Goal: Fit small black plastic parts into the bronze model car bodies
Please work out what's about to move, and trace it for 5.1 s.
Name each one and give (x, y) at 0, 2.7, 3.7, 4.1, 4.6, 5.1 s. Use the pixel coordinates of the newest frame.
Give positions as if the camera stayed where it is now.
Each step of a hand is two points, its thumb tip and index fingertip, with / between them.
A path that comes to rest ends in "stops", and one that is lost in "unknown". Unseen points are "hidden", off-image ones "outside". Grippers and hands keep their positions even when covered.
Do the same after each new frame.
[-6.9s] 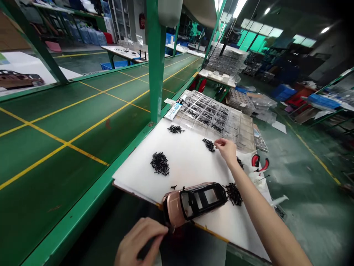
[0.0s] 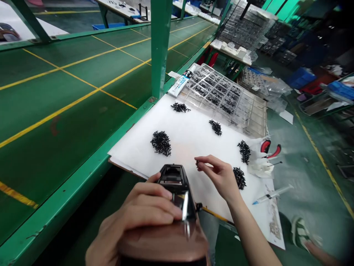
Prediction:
bronze model car body: (171, 218) (229, 200) (228, 204) (229, 207) stops
left hand: (169, 220)/(177, 213) (255, 205)/(257, 206) (256, 214)/(257, 217) (252, 217)/(257, 219) (251, 221)/(257, 222) (251, 221)/(257, 224)

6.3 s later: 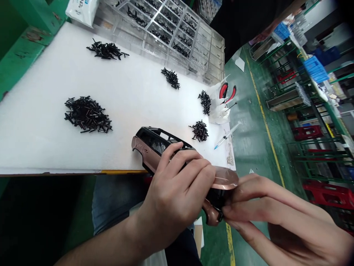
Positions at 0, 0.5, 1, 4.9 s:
left hand: (208, 176)/(212, 176) (201, 181)/(210, 180) (201, 179)/(211, 177) (145, 76)/(143, 78)

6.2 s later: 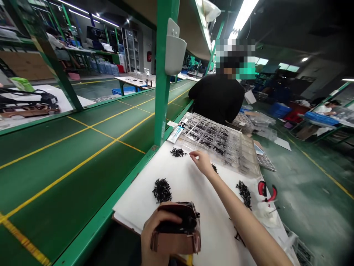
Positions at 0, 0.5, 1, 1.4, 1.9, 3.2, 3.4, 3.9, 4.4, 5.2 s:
bronze model car body: (178, 228) (202, 234) (215, 262) (223, 260) (219, 246) (221, 250) (222, 252) (221, 251) (222, 256) (220, 261)
left hand: (174, 226)/(178, 226) (213, 264)/(212, 245) (218, 264)/(226, 262) (240, 265)/outside (252, 260)/(255, 257) (249, 261)/outside outside outside outside outside
right hand: (188, 153)/(190, 155) (191, 157)/(193, 158) (216, 226)/(208, 224) (281, 265)/(279, 260) outside outside outside outside outside outside

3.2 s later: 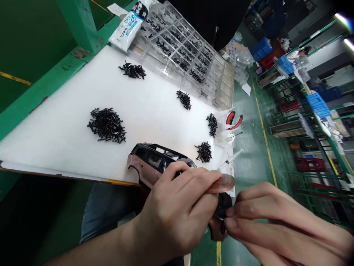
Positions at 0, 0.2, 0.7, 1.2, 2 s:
bronze model car body: (178, 185) (179, 185) (178, 185) (179, 188) (176, 192)
left hand: (214, 193)/(222, 193) (220, 198)/(222, 194) (230, 215)/(223, 200) (223, 219)/(220, 208) (211, 224)/(219, 222)
right hand: (232, 227)/(226, 234) (231, 223)/(230, 234) (231, 229)/(227, 239) (225, 240)/(225, 255) (221, 234)/(235, 235)

